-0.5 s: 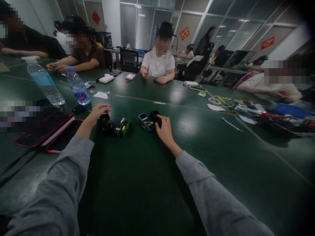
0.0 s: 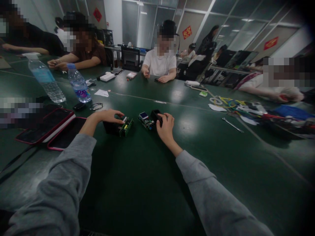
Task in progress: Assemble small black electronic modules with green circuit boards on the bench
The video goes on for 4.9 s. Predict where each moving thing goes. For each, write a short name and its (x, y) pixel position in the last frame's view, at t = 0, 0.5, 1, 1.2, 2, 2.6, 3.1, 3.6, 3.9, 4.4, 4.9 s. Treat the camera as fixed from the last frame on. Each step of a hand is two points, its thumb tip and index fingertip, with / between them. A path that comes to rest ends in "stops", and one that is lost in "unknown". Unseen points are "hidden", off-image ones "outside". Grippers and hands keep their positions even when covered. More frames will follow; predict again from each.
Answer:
black plastic module case: (157, 117) (157, 117) (156, 117) (156, 117) (157, 117) (162, 118) (162, 118) (162, 118) (161, 117) (160, 115) (171, 133)
black plastic module case: (112, 127) (112, 127) (112, 128) (112, 128) (109, 124) (109, 124) (109, 124) (124, 119) (125, 115) (126, 116) (133, 127)
green circuit board with small screen: (146, 120) (146, 120) (146, 120) (146, 120) (146, 120) (146, 119) (150, 116) (152, 116) (151, 116) (151, 116) (154, 127)
green circuit board with small screen: (125, 127) (124, 129) (125, 129) (126, 130) (130, 120) (134, 118) (135, 117) (136, 117) (137, 118) (137, 118) (144, 128)
left hand: (122, 108)/(123, 108) (125, 119)/(126, 118) (120, 126)/(129, 121) (121, 126)/(128, 122) (126, 115)/(126, 115) (128, 116)/(134, 112) (120, 113)/(122, 106) (125, 125)/(129, 112) (129, 115)/(126, 106) (129, 111)/(129, 107) (140, 131)/(143, 126)
right hand: (159, 121)/(159, 115) (159, 121)/(158, 116) (159, 121)/(158, 116) (159, 122)/(158, 116) (159, 122)/(158, 116) (147, 129)/(145, 121) (148, 126)/(146, 116) (141, 133)/(137, 125) (154, 122)/(150, 116) (152, 125)/(152, 115) (153, 139)/(154, 129)

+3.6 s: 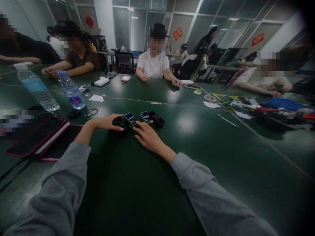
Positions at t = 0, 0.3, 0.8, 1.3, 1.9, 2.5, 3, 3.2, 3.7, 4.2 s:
black plastic module case: (157, 119) (156, 118) (154, 117) (166, 135) (157, 132) (158, 135) (165, 134) (165, 130) (167, 146) outside
black plastic module case: (118, 123) (119, 119) (121, 120) (128, 130) (126, 130) stops
green circuit board with small screen: (147, 118) (145, 118) (146, 118) (149, 129) stops
green circuit board with small screen: (131, 121) (132, 121) (132, 121) (140, 131) (136, 130) stops
left hand: (121, 129)/(124, 115) (124, 118)/(121, 110) (124, 115)/(124, 111) (136, 134)/(139, 129) (139, 140)/(138, 128) (133, 132)/(131, 125) (120, 122)/(121, 120) (118, 121)/(118, 119) (114, 121)/(116, 122) (111, 120)/(116, 124)
right hand: (136, 136)/(132, 128) (150, 124)/(145, 118) (147, 127)/(147, 118) (149, 141)/(149, 131) (147, 140)/(146, 130) (158, 140)/(155, 128) (163, 131)/(170, 124) (171, 129)/(170, 127) (167, 146)/(170, 134) outside

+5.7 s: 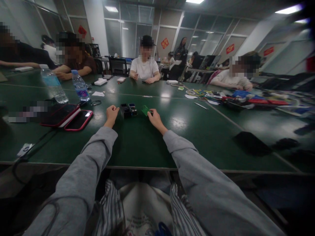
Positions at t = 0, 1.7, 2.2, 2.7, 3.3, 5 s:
black plastic module case: (251, 144) (251, 144) hidden hidden (136, 101) (136, 101)
black plastic module case: (125, 111) (125, 111) (125, 111) (125, 111) (126, 113) (132, 115)
green circuit board with small screen: (146, 111) hidden hidden hidden (136, 99) (136, 99)
left hand: (119, 109)/(114, 112) (119, 110)/(116, 112) (120, 110)/(116, 112) (120, 109)/(117, 112) (122, 107)/(120, 109) (128, 109)/(127, 108)

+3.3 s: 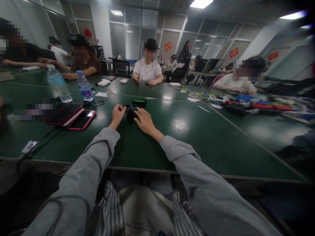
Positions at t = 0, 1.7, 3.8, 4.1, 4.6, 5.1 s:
black plastic module case: (129, 115) (135, 117) (226, 134) (154, 120) (130, 113) (130, 106)
left hand: (125, 108)/(123, 110) (131, 110)/(130, 109) (134, 109)/(133, 114) (134, 111)/(134, 113) (130, 108)/(129, 105) (130, 100)/(130, 100)

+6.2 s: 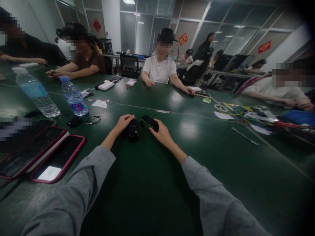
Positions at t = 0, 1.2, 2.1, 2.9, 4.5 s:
black plastic module case: (150, 123) (147, 124) (151, 124) (160, 118) (159, 123)
black plastic module case: (133, 129) (133, 129) (133, 129) (133, 128) (117, 130)
right hand: (150, 128)/(153, 119) (149, 130)/(149, 120) (151, 131)/(153, 119) (160, 124)/(163, 115) (160, 124)/(159, 118)

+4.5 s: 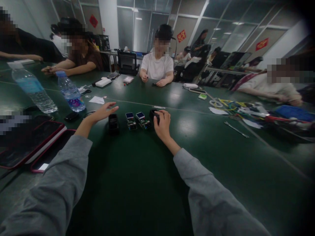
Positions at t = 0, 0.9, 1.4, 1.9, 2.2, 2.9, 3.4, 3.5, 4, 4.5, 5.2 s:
black plastic module case: (155, 117) (154, 117) (154, 115) (159, 122) (160, 133) (160, 141) (161, 141) (161, 141) (162, 141) (160, 139) (163, 140)
black plastic module case: (114, 124) (114, 122) (117, 117) (122, 121) hidden hidden hidden hidden (112, 141) stops
green circuit board with small screen: (142, 120) (142, 120) (144, 117) (149, 123) (149, 136) (148, 141) (147, 138) stops
green circuit board with small screen: (131, 121) (131, 121) (131, 120) (136, 124) (136, 131) (132, 140) (131, 138) stops
right hand: (155, 118)/(155, 112) (152, 118)/(152, 113) (147, 122)/(147, 115) (148, 128)/(150, 121) (148, 141)/(151, 132) (148, 150)/(149, 139) (151, 148)/(151, 138) (156, 146)/(158, 136) (174, 140)/(171, 138) (162, 141)/(166, 134) (162, 143)/(170, 135)

